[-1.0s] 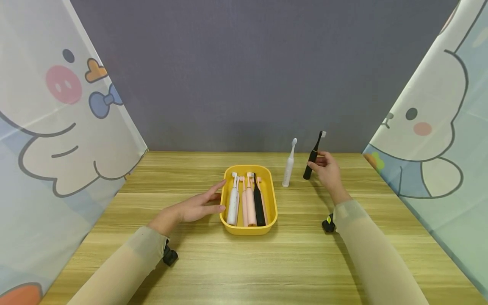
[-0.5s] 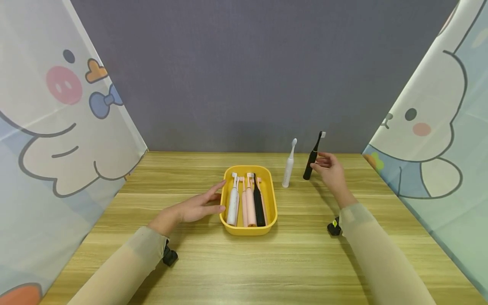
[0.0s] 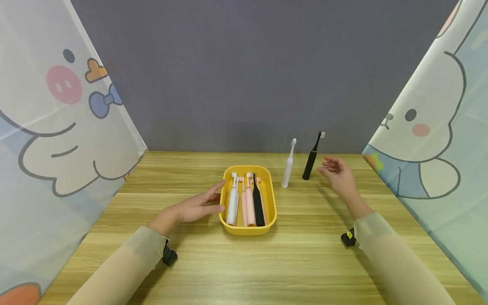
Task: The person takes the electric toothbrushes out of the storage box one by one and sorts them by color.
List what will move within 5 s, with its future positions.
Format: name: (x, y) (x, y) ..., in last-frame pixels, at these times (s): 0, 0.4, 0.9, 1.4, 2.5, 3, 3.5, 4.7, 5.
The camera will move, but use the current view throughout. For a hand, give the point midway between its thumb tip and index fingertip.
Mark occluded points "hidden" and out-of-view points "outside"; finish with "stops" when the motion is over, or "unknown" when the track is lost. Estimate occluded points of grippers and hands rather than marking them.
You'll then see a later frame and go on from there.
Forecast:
right hand: (325, 163) (316, 172) (303, 174) (292, 177) (285, 173) (276, 170) (255, 172) (243, 179) (243, 185)

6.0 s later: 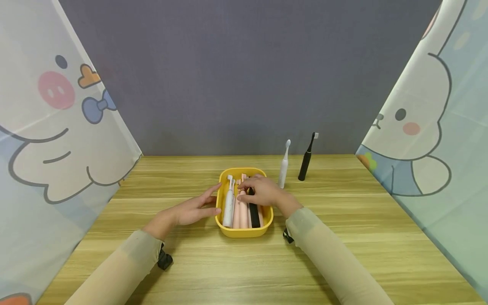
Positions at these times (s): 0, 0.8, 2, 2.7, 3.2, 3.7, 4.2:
pink electric toothbrush: (243, 203) (242, 200) (244, 197) (243, 198) (242, 198) (246, 195) (255, 183)
right hand: (236, 196) (236, 191) (241, 193) (239, 199) (239, 204) (243, 195) (254, 184)

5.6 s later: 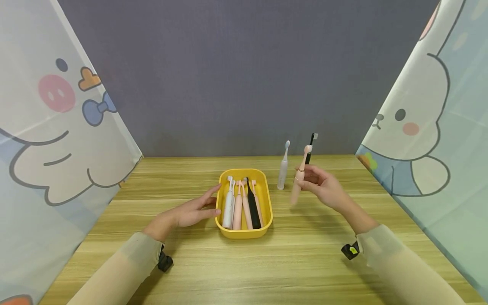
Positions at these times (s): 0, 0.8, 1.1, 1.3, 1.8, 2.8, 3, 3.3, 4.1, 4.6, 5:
pink electric toothbrush: (300, 177) (325, 172) (334, 170) (339, 168) (347, 165) stops
right hand: (299, 178) (327, 171) (336, 169) (342, 167) (352, 164) (353, 161) (353, 161) (353, 161) (354, 163) (359, 167) (346, 172)

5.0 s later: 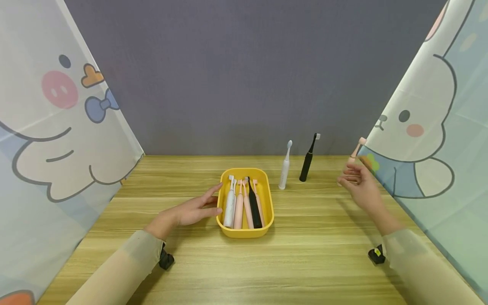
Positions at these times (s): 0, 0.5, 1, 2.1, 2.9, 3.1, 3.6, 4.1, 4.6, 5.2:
right hand: (347, 173) (318, 180) (293, 183) (244, 180) (227, 186) (225, 190) (222, 197) (223, 198) (223, 196) (221, 192)

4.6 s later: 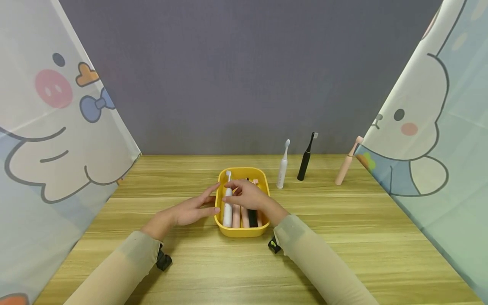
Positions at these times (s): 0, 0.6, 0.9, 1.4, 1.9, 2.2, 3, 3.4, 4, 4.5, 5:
white electric toothbrush: (228, 201) (226, 196) (227, 195) (228, 194) (231, 194) (231, 195) (251, 178) (271, 171) (300, 172) (299, 170) (294, 167)
right hand: (221, 195) (219, 192) (221, 190) (224, 188) (227, 192) (227, 197) (249, 180) (269, 173) (300, 172) (300, 170) (295, 167)

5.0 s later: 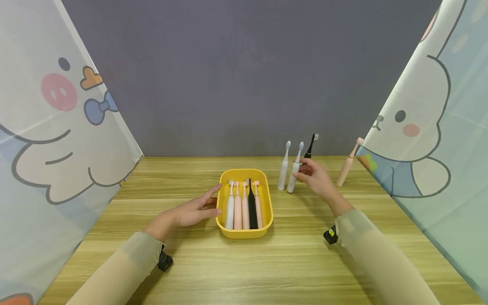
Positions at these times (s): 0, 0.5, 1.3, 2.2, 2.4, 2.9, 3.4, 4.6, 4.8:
right hand: (296, 168) (293, 167) (292, 168) (301, 171) (303, 174) (299, 182) (281, 184) (237, 183) (232, 183)

